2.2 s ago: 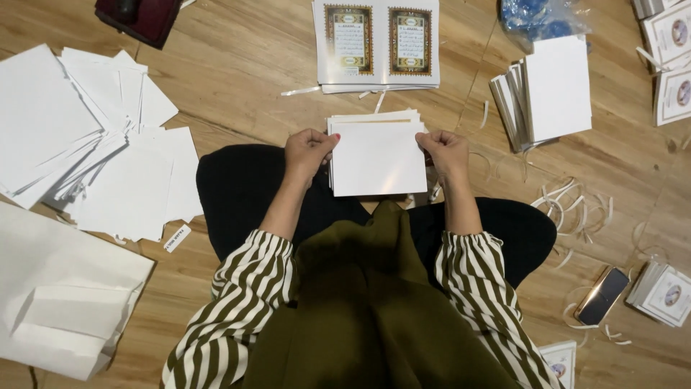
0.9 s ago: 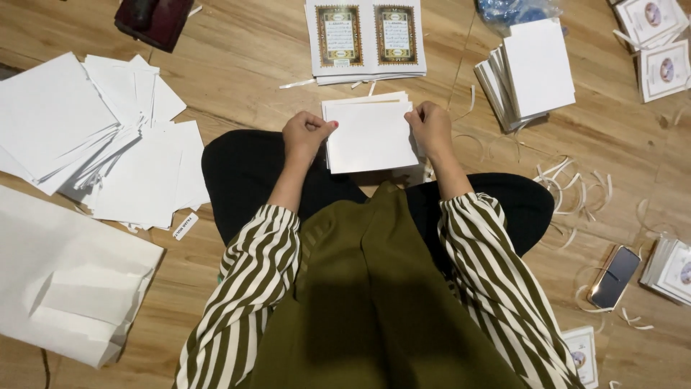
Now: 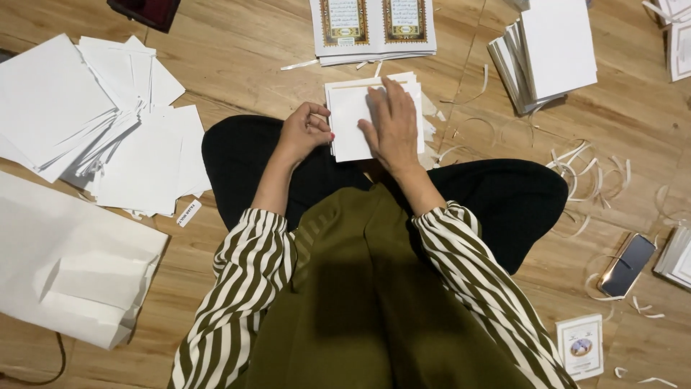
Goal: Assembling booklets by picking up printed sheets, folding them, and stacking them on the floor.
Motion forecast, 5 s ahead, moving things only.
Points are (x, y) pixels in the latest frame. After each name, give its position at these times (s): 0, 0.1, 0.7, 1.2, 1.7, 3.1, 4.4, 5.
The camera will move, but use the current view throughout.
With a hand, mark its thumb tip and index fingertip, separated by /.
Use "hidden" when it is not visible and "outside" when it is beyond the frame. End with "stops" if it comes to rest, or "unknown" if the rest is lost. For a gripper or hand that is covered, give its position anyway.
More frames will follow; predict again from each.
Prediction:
booklet with folded white endpaper: (375, 122) (375, 120) (380, 118) (379, 119) (386, 134) (373, 119) (382, 121) (396, 136)
left hand: (332, 138)/(326, 112) (332, 136)/(325, 110) (334, 134)/(338, 96) (331, 130)/(333, 93) (341, 131)/(336, 93) (373, 117)/(373, 85) (349, 123)/(333, 97) (355, 135)/(345, 129)
right hand: (356, 118)/(369, 87) (346, 128)/(358, 89) (335, 136)/(341, 98) (384, 117)/(411, 81) (386, 130)/(407, 96) (381, 106)/(380, 80) (416, 125)/(425, 110) (430, 154)/(430, 153)

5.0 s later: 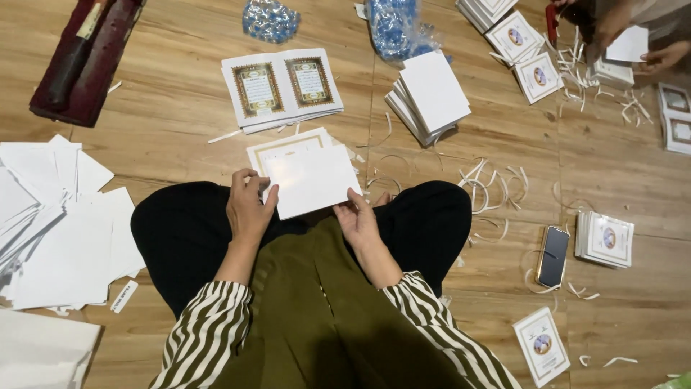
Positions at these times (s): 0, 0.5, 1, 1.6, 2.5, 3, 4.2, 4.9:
booklet with folded white endpaper: (313, 180) (324, 185) (495, 56) (428, 102) (491, 78) (435, 85) (434, 92) (434, 92)
left hand: (276, 187)/(266, 183) (270, 181)/(263, 176) (272, 185)/(267, 181) (275, 188)/(268, 175) (273, 187)/(266, 175) (268, 183)/(263, 175) (268, 187)/(244, 158) (355, 272)/(361, 268)
right hand: (346, 190)/(349, 190) (333, 204)/(337, 195) (527, 68)/(532, 45) (371, 160)/(374, 146) (488, 103)/(499, 94) (416, 123)/(424, 98) (331, 163)/(331, 148) (334, 165)/(333, 153)

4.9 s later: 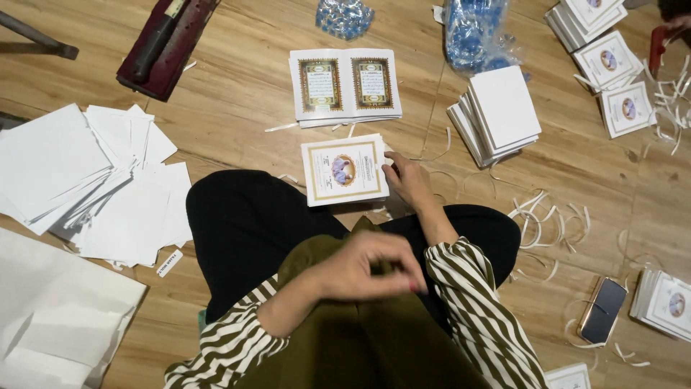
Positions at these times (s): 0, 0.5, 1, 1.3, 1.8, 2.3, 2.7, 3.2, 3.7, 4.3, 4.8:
printed sheet with two ornate panels: (347, 84) (347, 84) (347, 84) (347, 84) (349, 84) (347, 83) (347, 80) (351, 81) (376, 154) (360, 179) (357, 183)
right hand: (387, 168)/(388, 156) (387, 168)/(385, 158) (381, 164)/(379, 154) (371, 181)/(371, 161) (348, 182)/(349, 165) (351, 177)/(349, 164) (354, 170)/(350, 164) (355, 178)/(350, 169) (359, 177)/(366, 156) (361, 217)/(363, 214) (327, 237)/(332, 214)

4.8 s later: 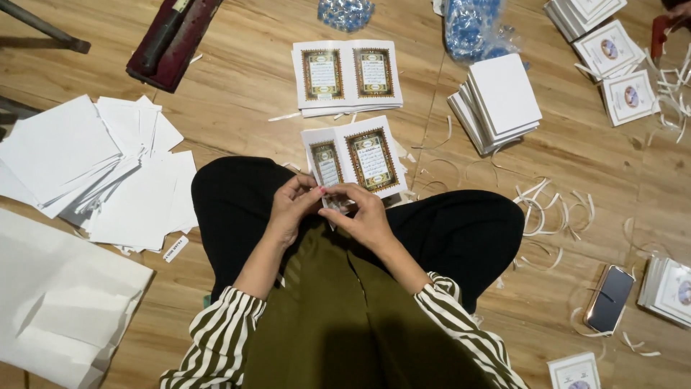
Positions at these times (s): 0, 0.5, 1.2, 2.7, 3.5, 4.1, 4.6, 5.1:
printed sheet with two ornate panels: (351, 162) (366, 169) (369, 166) (372, 81) (359, 72) stops
white-backed sheet with two ornate panels: hidden hidden hidden (293, 183) (330, 170) (363, 188) (375, 176) (373, 173)
left hand: (322, 189)/(317, 186) (331, 186)/(325, 182) (341, 192)/(335, 187) (248, 201)/(243, 193) (310, 173)/(296, 154) (334, 181)/(332, 173) (347, 160)/(344, 155) (351, 147)/(343, 144)
right hand: (321, 214)/(327, 191) (335, 204)/(338, 187) (341, 205)/(344, 188) (373, 65)/(384, 56) (363, 169)/(359, 156) (394, 165)/(396, 159) (406, 152)/(406, 154) (401, 155)/(396, 156)

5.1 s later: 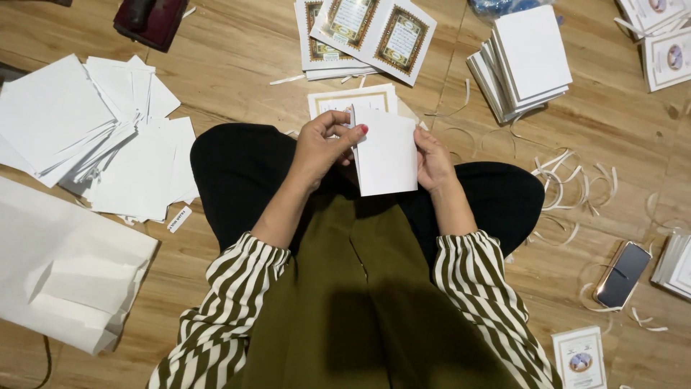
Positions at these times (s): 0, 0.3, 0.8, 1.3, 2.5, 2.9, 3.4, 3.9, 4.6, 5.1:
white-backed sheet with two ornate panels: (385, 152) (378, 153) (353, 163) (337, 166) (340, 169) (341, 165) (353, 166) (353, 144) (353, 151) (356, 174)
thin white tape backing strip: hidden hidden hidden hidden hidden (324, 114) (501, 92) hidden hidden hidden
left hand: (362, 128)/(353, 122) (350, 118)/(342, 108) (317, 152)/(315, 146) (319, 151)/(311, 149) (321, 152)/(311, 154) (318, 150)/(309, 149) (321, 151)/(312, 152) (310, 121)/(312, 121) (269, 104)/(315, 108) (270, 127)/(317, 126)
right hand: (417, 129)/(411, 131) (407, 138)/(400, 139) (397, 134)/(400, 123) (308, 95)/(307, 97) (303, 93)/(303, 96) (325, 92)/(329, 90) (494, 117)/(510, 105) (409, 134)/(405, 132) (403, 136)/(399, 122) (413, 163)/(408, 145)

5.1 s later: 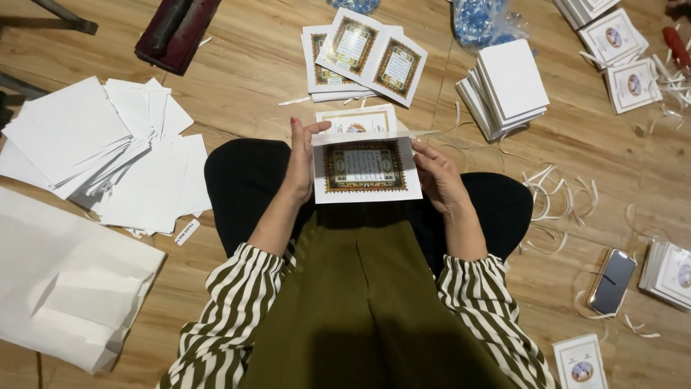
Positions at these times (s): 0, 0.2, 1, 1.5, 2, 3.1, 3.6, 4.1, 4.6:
white-backed sheet with two ornate panels: (365, 168) (369, 179) (374, 191) (367, 177) (353, 169) (363, 149) (358, 145) stops
left hand: (288, 123)/(328, 125) (289, 135)/(332, 138) (341, 174)/(340, 166) (355, 162)/(348, 160) (341, 150)/(340, 154) (319, 137)/(317, 138) (323, 139)/(321, 146) stops
right hand: (417, 156)/(410, 141) (422, 168)/(415, 153) (413, 173)/(414, 169) (388, 159)/(402, 146) (369, 154)/(371, 150) (390, 130)/(392, 129) stops

